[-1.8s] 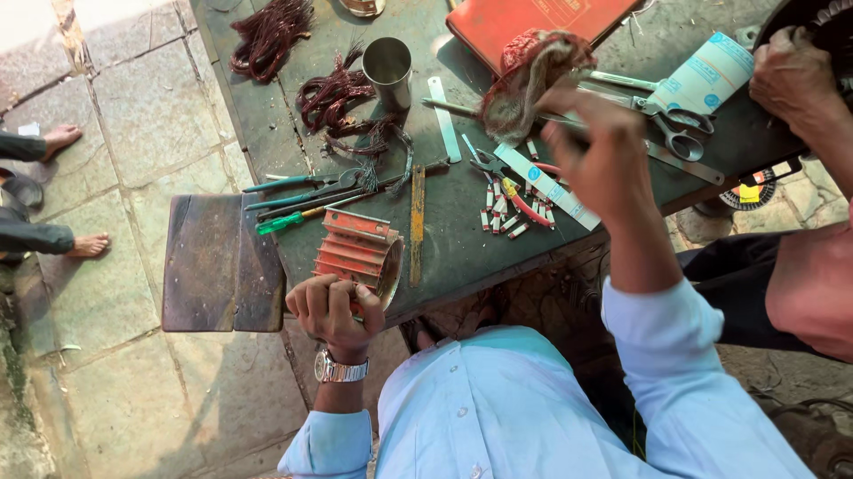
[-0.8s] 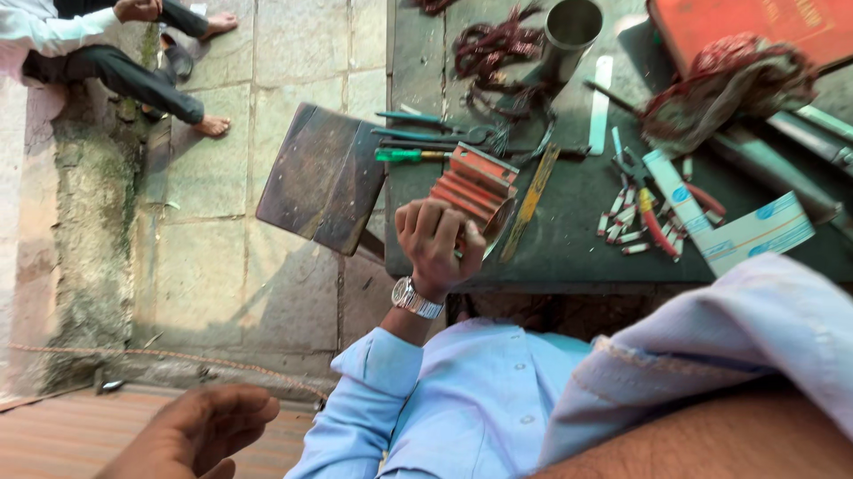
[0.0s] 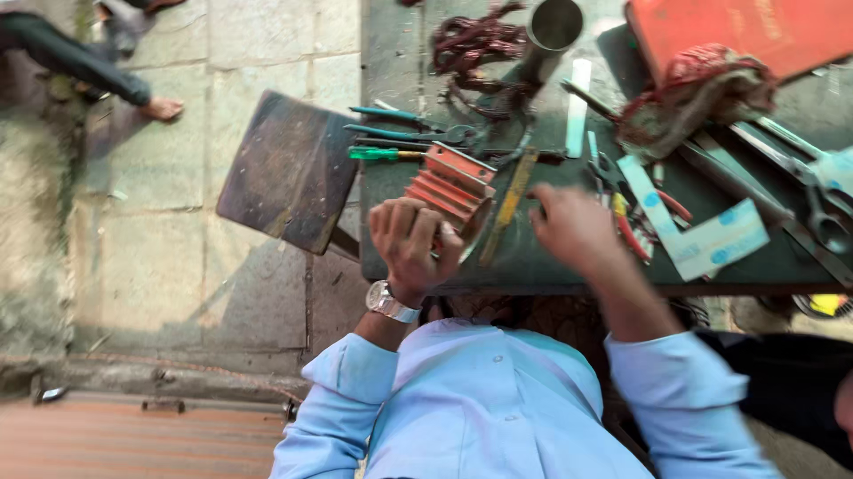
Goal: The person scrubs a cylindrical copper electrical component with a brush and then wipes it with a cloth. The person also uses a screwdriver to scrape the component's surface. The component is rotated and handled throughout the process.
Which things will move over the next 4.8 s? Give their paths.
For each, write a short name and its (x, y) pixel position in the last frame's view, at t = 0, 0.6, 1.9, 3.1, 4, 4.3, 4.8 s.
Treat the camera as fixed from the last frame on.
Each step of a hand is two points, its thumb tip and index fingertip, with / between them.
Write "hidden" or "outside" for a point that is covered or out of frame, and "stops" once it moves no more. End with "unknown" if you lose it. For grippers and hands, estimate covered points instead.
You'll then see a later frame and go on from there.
orange finned cylindrical motor housing: (450, 194) (438, 204) (487, 208) (526, 203) (530, 198) stops
worn yellow hacksaw blade: (509, 204) (529, 221) (564, 285) (514, 272) (512, 248) (515, 253) (520, 256)
left hand: (445, 225)/(436, 225) (434, 216)/(424, 220) (489, 223)/(470, 227) (510, 206)/(500, 205) (509, 205)/(501, 200) stops
right hand: (514, 209)/(521, 187) (515, 250)/(524, 230) (579, 309)/(581, 296) (516, 291)/(515, 264) (513, 263)/(509, 237) (520, 264)/(514, 242) (528, 270)/(521, 248)

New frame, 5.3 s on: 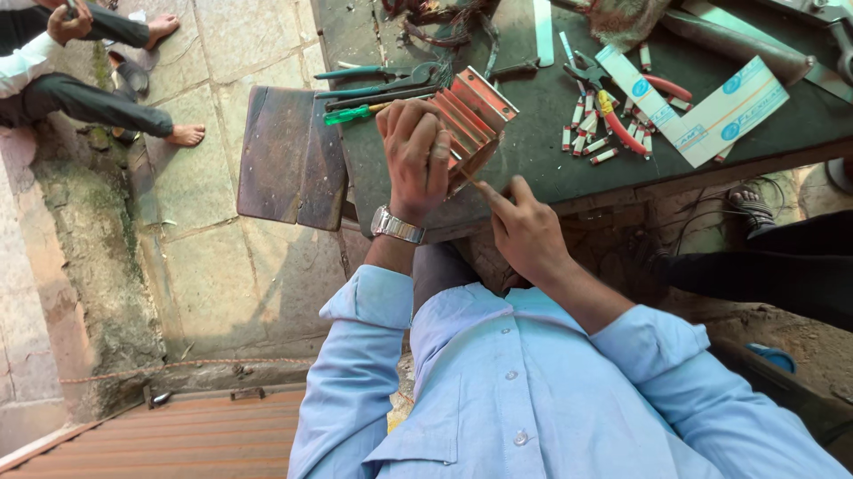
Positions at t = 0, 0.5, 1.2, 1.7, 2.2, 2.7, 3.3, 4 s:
orange finned cylindrical motor housing: (467, 125) (461, 127) (460, 126) (460, 128) (462, 121) (468, 134) (461, 133) (435, 142)
worn yellow hacksaw blade: (480, 186) (496, 194) (479, 191) (469, 180) (465, 172) (468, 177) (480, 187) (475, 194)
left hand: (446, 134)/(439, 132) (435, 130)/(431, 137) (433, 129)/(431, 134) (438, 134)/(434, 134) (441, 137)/(431, 138) (439, 154)/(433, 144) (434, 151)/(427, 142) (416, 159)/(420, 158)
right hand: (492, 206)/(477, 180) (514, 217)/(505, 192) (489, 207)/(478, 183) (490, 209)/(469, 172) (488, 211)/(466, 168) (485, 205)/(467, 170) (483, 195)/(475, 174) (480, 205)/(467, 181)

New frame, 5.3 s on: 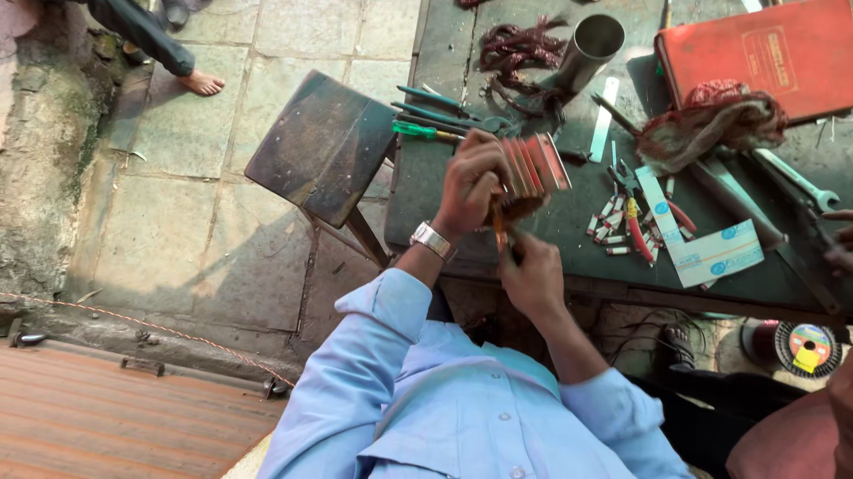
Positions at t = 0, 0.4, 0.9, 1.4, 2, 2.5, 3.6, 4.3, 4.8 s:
orange finned cylindrical motor housing: (525, 173) (501, 163) (505, 166) (504, 167) (479, 172) (462, 180) (503, 218) (487, 210) (491, 208)
worn yellow hacksaw blade: (500, 229) (506, 225) (498, 224) (497, 224) (489, 237) (493, 244) (570, 190) (576, 217) (576, 217)
screwdriver with dark green handle and yellow sleeve: (666, 16) hidden hidden hidden hidden hidden hidden (705, 42) (698, 55)
left hand: (487, 176)/(493, 177) (463, 168)/(468, 173) (467, 168)/(471, 173) (461, 172)/(466, 178) (428, 182)/(435, 188) (423, 184)/(414, 135) (501, 168)/(523, 143) (482, 154)/(474, 162) (484, 160)/(473, 168)
right hand: (501, 240)/(500, 221) (521, 259)/(520, 233) (509, 252)/(509, 227) (509, 255)/(511, 229) (504, 260)/(504, 236) (509, 272)/(509, 246) (600, 215)/(598, 199) (696, 54)/(695, 44) unknown

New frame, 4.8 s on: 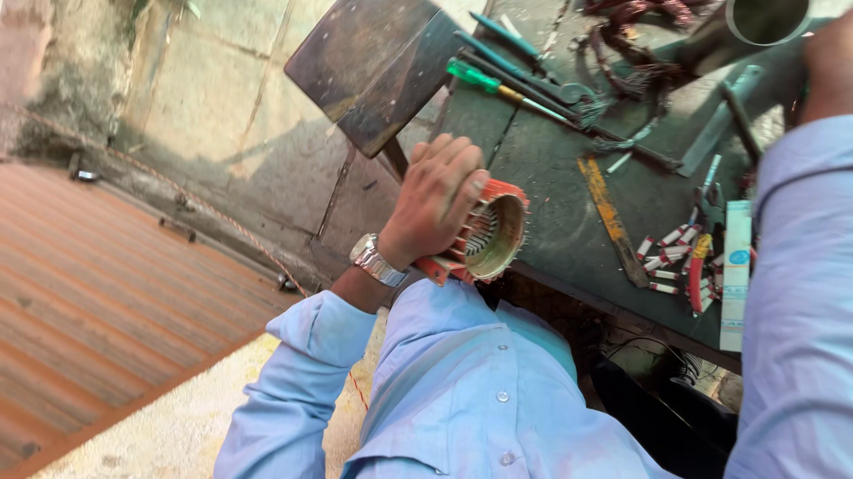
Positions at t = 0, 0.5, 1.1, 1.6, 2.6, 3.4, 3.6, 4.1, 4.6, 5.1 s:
orange finned cylindrical motor housing: (477, 232) (472, 243) (491, 239) (529, 222) (567, 233) (572, 239) (573, 239) (575, 244) (572, 251) (582, 247)
screwdriver with dark green handle and yellow sleeve: (836, 68) (817, 79) (624, 338) (534, 310) (533, 301) (535, 306) (536, 306) (539, 302) (554, 304) (520, 302)
left hand: (483, 174)/(471, 179) (511, 189)/(494, 187) (580, 216)/(574, 193) (638, 226)/(595, 196) (578, 236)/(577, 230) (573, 234)/(571, 233) (575, 238)/(573, 235) (580, 245)/(572, 242) (575, 230)/(567, 236) (577, 244)/(573, 243)

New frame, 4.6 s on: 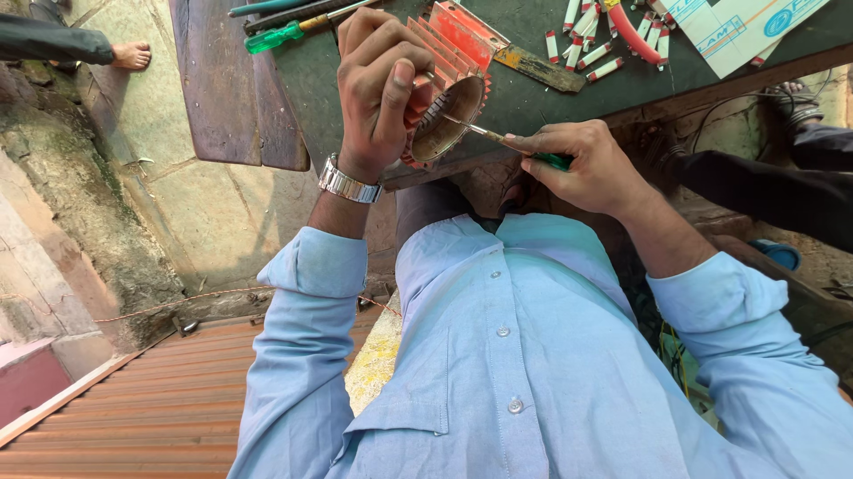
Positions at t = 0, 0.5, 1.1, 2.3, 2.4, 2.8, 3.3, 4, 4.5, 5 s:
orange finned cylindrical motor housing: (440, 82) (444, 69) (444, 74) (445, 72) (445, 72) (442, 68) (438, 65) (449, 71) (455, 68) (449, 71)
screwdriver with dark green handle and yellow sleeve: (513, 142) (486, 168) (504, 139) (487, 168) (487, 167) (485, 164) (480, 164) (492, 163) (484, 163) (496, 170)
left hand: (406, 63)/(432, 73) (424, 73)/(441, 74) (415, 76)/(441, 77) (415, 77)/(438, 72) (415, 76)/(437, 72) (423, 82)/(440, 71) (430, 85)/(440, 66) (426, 83)/(442, 68) (435, 91)/(450, 77) (428, 90)/(446, 73)
right hand: (525, 166)/(508, 140) (493, 198)/(484, 160) (514, 170)/(494, 137) (500, 204)/(483, 161) (499, 204)/(482, 160) (495, 197)/(480, 153) (491, 194)/(479, 153) (505, 192)/(483, 154) (490, 191)/(472, 153) (509, 196)/(491, 162)

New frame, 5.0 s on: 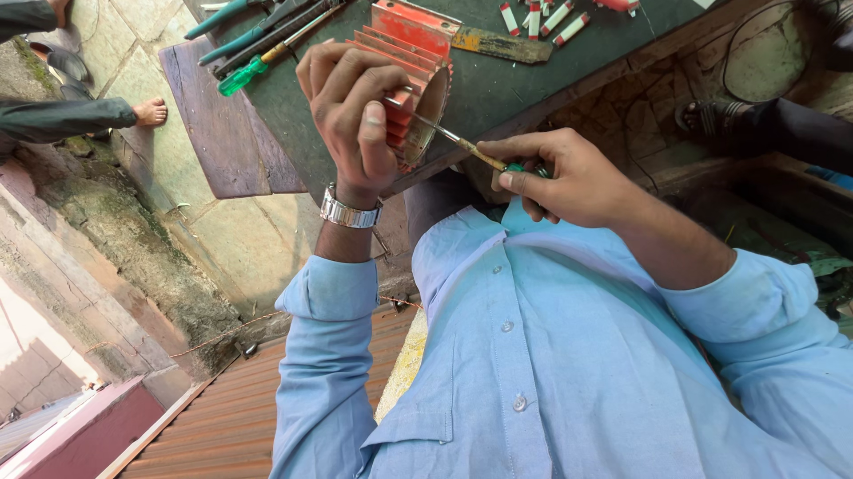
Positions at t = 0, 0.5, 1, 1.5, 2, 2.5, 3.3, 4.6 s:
orange finned cylindrical motor housing: (401, 80) (407, 81) (412, 83) (399, 96) (353, 139) (366, 129) (377, 113) (356, 133)
screwdriver with dark green handle and yellow sleeve: (485, 158) (478, 156) (469, 163) (495, 156) (485, 160) (479, 151) (484, 140) (499, 148)
left hand: (382, 107)/(402, 80) (380, 108)/(403, 84) (394, 110)/(413, 85) (378, 115)/(389, 112) (323, 164)/(345, 164) (331, 135)/(360, 148) (379, 138)/(371, 138) (348, 165)/(357, 154)
right hand: (503, 182)/(479, 151) (492, 178)/(466, 149) (477, 184)/(457, 148) (508, 185)/(484, 149) (507, 182)/(477, 148) (495, 176)/(468, 136) (506, 161)/(479, 129) (509, 167)/(482, 132)

